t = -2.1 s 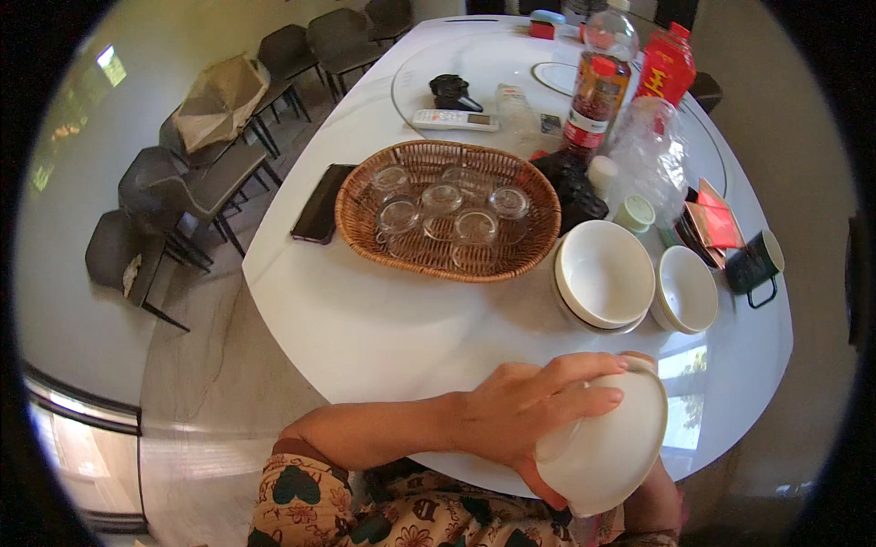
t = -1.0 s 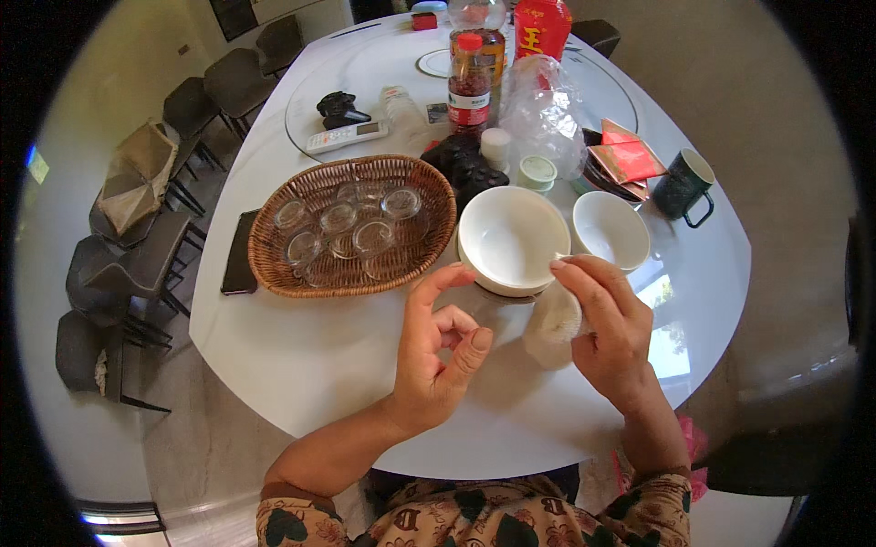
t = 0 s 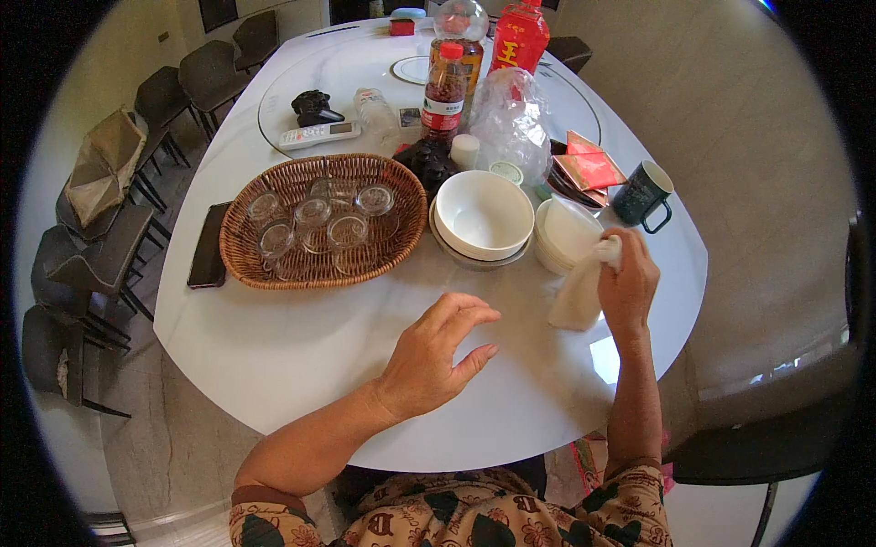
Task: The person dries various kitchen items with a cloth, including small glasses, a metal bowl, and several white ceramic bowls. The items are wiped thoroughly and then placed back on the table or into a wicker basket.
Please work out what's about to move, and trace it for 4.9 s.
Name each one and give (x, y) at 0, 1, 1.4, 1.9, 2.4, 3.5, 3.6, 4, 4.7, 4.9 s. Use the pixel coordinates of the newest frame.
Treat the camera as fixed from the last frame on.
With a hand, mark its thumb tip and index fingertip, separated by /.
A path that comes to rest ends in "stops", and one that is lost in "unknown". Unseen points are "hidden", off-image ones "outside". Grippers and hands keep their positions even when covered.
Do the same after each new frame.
white cloth: (582, 290) (547, 258) (513, 260) (534, 262) (557, 256) (501, 306) (499, 303) (508, 392) (521, 406) (541, 382)
white ceramic bowl: (569, 232) (518, 327) (496, 324) (489, 309) (494, 300) (468, 345) (465, 345) (476, 341) (477, 334) (450, 311)
left hand: (493, 355)/(493, 311) (497, 373)/(509, 348) (493, 365)/(503, 332) (489, 363)/(495, 308) (481, 364)/(488, 317) (464, 314)/(474, 281) (462, 315)/(473, 280) (482, 368)/(483, 287) (502, 379)/(477, 278) (486, 363)/(442, 254)
right hand: (613, 259)/(611, 236) (550, 271)/(528, 247) (508, 286)/(494, 245) (530, 296)/(516, 249) (578, 252)/(553, 231) (491, 338)/(517, 262) (502, 335)/(529, 266) (483, 403)/(466, 353) (474, 351)/(466, 325) (499, 385)/(482, 359)

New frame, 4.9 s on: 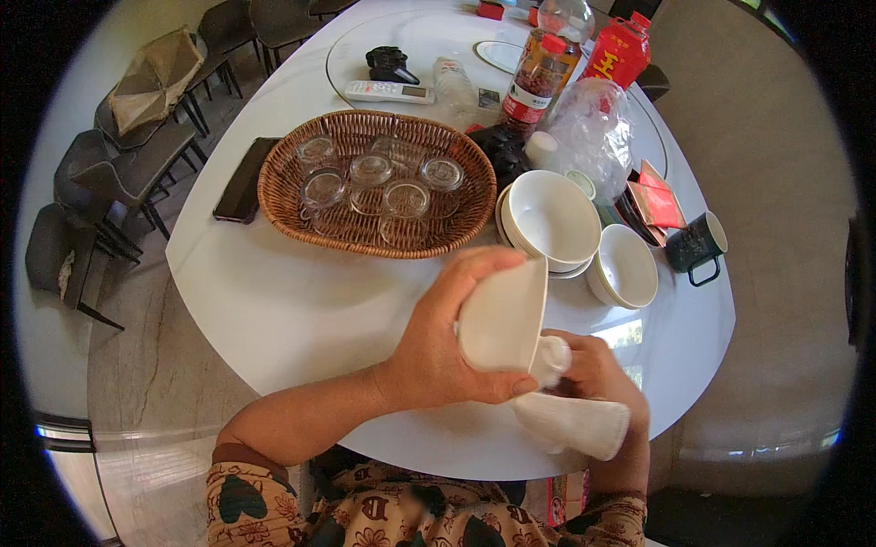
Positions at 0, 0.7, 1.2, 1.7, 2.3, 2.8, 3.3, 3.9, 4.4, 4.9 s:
white cloth: (568, 410) (547, 371) (594, 365) (604, 355) (608, 340) (607, 425) (596, 333) (548, 331) (569, 326) hidden
white ceramic bowl: (504, 317) (554, 247) (551, 217) stops
white ceramic bowl: (626, 267) (626, 267) (626, 267) (630, 261) (629, 256) (580, 382) (552, 354) (500, 365) (525, 369) (545, 340)
left hand: (527, 382)/(512, 254) (454, 268)/(474, 223) (496, 295)/(508, 287) (510, 320)/(511, 313) (517, 329)/(520, 320) (533, 360)/(532, 292) (532, 356)/(538, 359) (545, 381)/(557, 348) (544, 395)/(564, 346) (560, 384)/(564, 341)
right hand: (525, 403)/(516, 372) (577, 319)/(580, 300) (604, 303)/(611, 304) (614, 283)/(619, 289) (640, 275)/(642, 278) (634, 359)/(636, 353) (578, 366)/(583, 347) (553, 379)/(552, 347) (567, 320)/(575, 284) (550, 303)/(560, 270)

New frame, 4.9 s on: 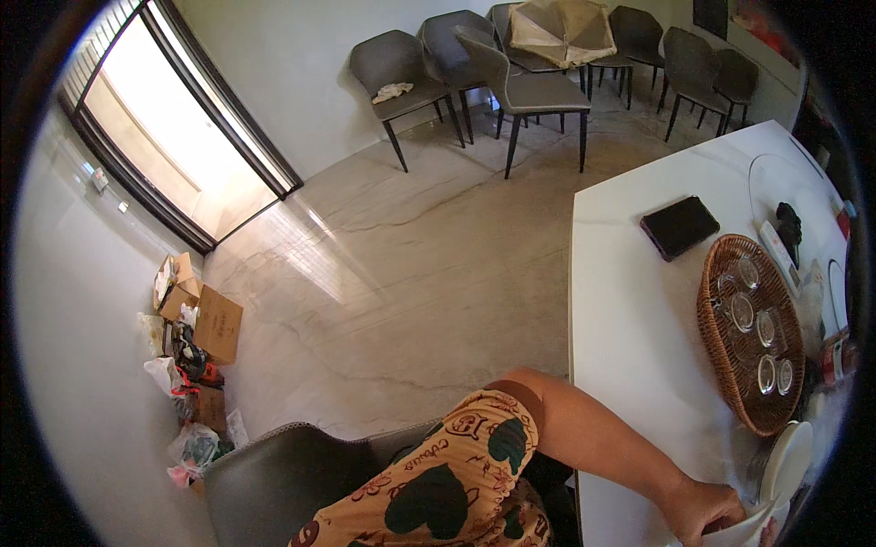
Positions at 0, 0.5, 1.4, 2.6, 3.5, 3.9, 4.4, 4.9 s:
white cloth: hidden hidden hidden outside outside (725, 543) (728, 542) (715, 539)
white ceramic bowl: (743, 531) (759, 511) (751, 510) outside (718, 541) (711, 523) (722, 534) (742, 517)
left hand: outside/(721, 542) outside/(743, 535) outside/(743, 540) outside/(710, 546) outside/(753, 511) (711, 515)/(743, 492) outside/(746, 516) (715, 533)/(757, 486)
right hand: (746, 513)/(767, 500) (744, 495)/(765, 482) (742, 519)/(761, 509) (767, 534)/(755, 515) unknown

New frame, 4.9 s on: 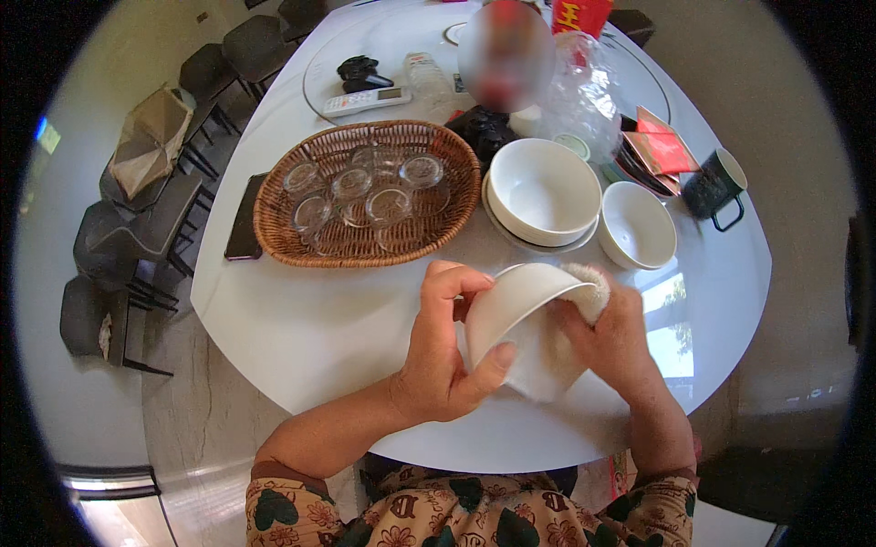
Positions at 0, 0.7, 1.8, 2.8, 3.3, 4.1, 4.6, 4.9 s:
white cloth: (568, 328) (520, 396) (615, 283) (597, 283) (632, 324) (649, 296) (643, 388) (665, 309)
white ceramic bowl: (523, 317) (499, 312) (573, 187) stops
white ceramic bowl: (638, 226) (638, 226) (638, 226) (638, 226) (639, 223) (643, 214) (558, 375) (555, 337)
white ceramic bowl: hidden hidden hidden hidden hidden (629, 250) (656, 279) (656, 279)
left hand: (521, 359)/(492, 282) (486, 368)/(422, 297) (497, 312)/(488, 277) (513, 336)/(508, 312) (511, 336)/(505, 316) (514, 337)/(510, 319) (534, 379)/(515, 292) (529, 366)/(535, 356)
right hand: (562, 307)/(569, 290) (490, 367)/(478, 354) (644, 271)/(641, 240) (609, 240)/(611, 211) (623, 263)/(633, 259) (669, 250)/(674, 240) (626, 361)/(632, 345) (659, 303)/(681, 243)

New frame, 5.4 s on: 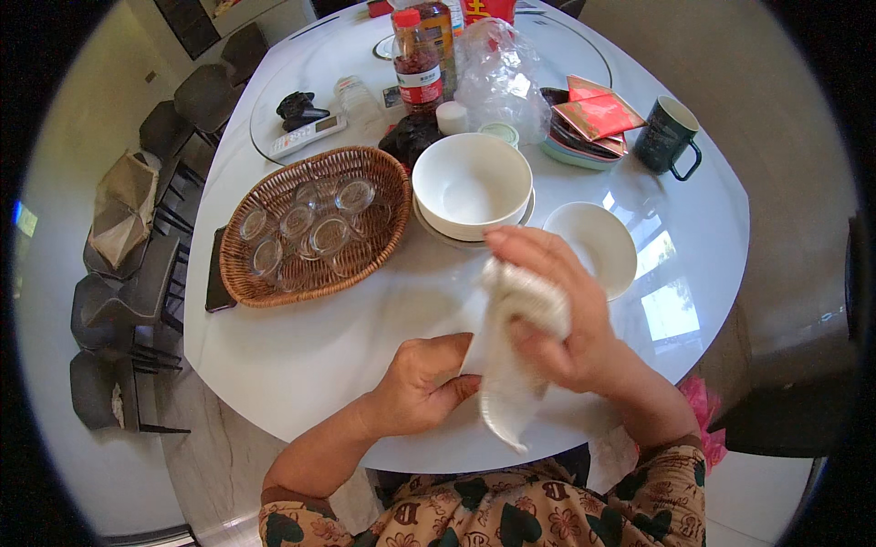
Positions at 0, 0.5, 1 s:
white cloth: (517, 349) (515, 349) (477, 363)
white ceramic bowl: (475, 356) (474, 356) (445, 367)
right hand: (512, 331)/(488, 258) (508, 334)/(486, 281) (487, 354)/(463, 301)

